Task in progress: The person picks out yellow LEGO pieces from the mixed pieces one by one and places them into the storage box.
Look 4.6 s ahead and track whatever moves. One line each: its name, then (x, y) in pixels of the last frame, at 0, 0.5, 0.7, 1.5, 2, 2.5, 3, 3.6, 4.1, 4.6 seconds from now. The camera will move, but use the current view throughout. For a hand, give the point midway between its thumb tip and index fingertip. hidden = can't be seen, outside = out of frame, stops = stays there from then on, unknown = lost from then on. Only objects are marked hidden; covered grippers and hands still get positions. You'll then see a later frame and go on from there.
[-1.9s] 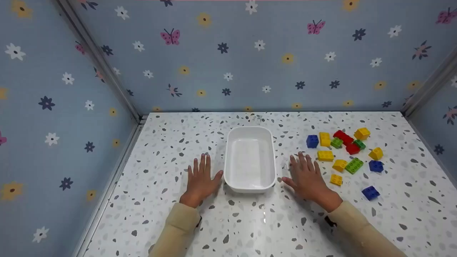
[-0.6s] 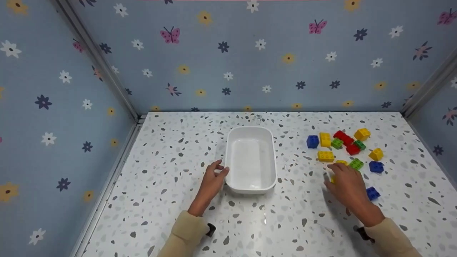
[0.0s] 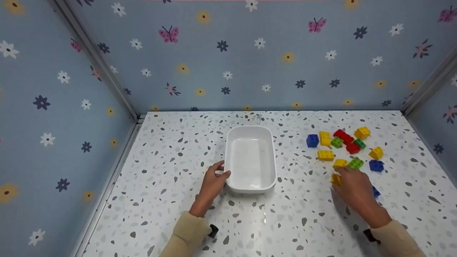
small square yellow LEGO brick: (335, 179) (335, 179) (335, 180) (333, 176) (324, 169) (317, 165) (310, 162) (296, 157) (282, 155) (269, 156)
right hand: (327, 174) (330, 178) (330, 178) (329, 174) (320, 168) (312, 163) (305, 161) (290, 156) (276, 153) (263, 155)

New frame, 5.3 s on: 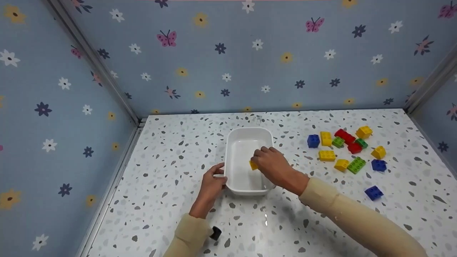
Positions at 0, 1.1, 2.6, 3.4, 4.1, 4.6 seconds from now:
small square yellow LEGO brick: (254, 164) (242, 175) stops
right hand: (251, 161) (237, 170) (248, 163) (279, 152) (303, 150) (315, 152)

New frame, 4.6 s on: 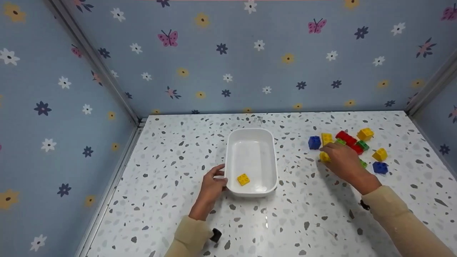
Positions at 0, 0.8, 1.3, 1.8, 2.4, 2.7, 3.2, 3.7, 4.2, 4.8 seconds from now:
rectangular yellow LEGO brick: (325, 157) (326, 157) (325, 157) (324, 156) (316, 155) (312, 154) (305, 152) (298, 150) (289, 149) (275, 148)
right hand: (316, 154) (322, 154) (322, 154) (320, 152) (313, 150) (309, 149) (302, 149) (295, 145) (286, 144) (272, 144)

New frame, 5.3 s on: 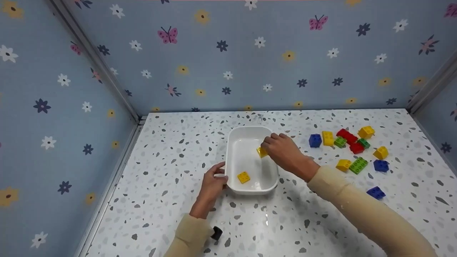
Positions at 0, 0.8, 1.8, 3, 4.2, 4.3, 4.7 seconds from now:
rectangular yellow LEGO brick: (262, 151) (251, 155) (244, 162) stops
right hand: (260, 146) (248, 150) (240, 154) (241, 156) (262, 144) (264, 144) (275, 142)

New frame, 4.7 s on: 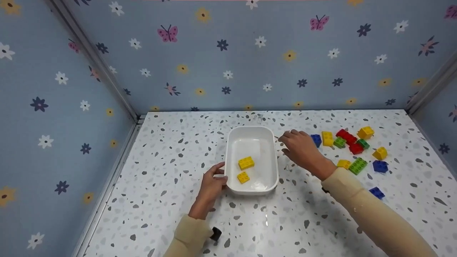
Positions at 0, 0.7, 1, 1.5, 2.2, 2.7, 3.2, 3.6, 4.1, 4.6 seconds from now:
curved yellow LEGO brick: (344, 163) (344, 163) (344, 163) (344, 163) (344, 163) (342, 165) (342, 164) (338, 160) (330, 153) (322, 149)
right hand: (275, 143) (297, 137) (303, 137) (315, 141) (329, 153) (334, 159) (335, 161) (331, 157) (324, 151) (316, 148)

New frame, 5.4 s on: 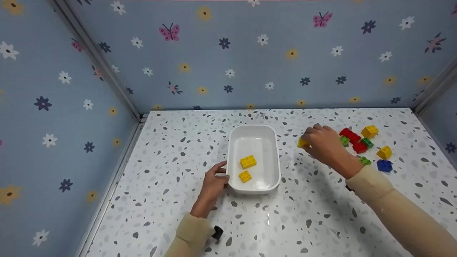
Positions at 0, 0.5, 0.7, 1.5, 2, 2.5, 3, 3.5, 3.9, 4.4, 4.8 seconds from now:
curved yellow LEGO brick: (303, 143) (291, 142) (287, 142) (269, 143) (261, 144) (252, 146) (247, 147) stops
right hand: (297, 142) (284, 141) (280, 141) (263, 141) (255, 142) (246, 141) (243, 141) stops

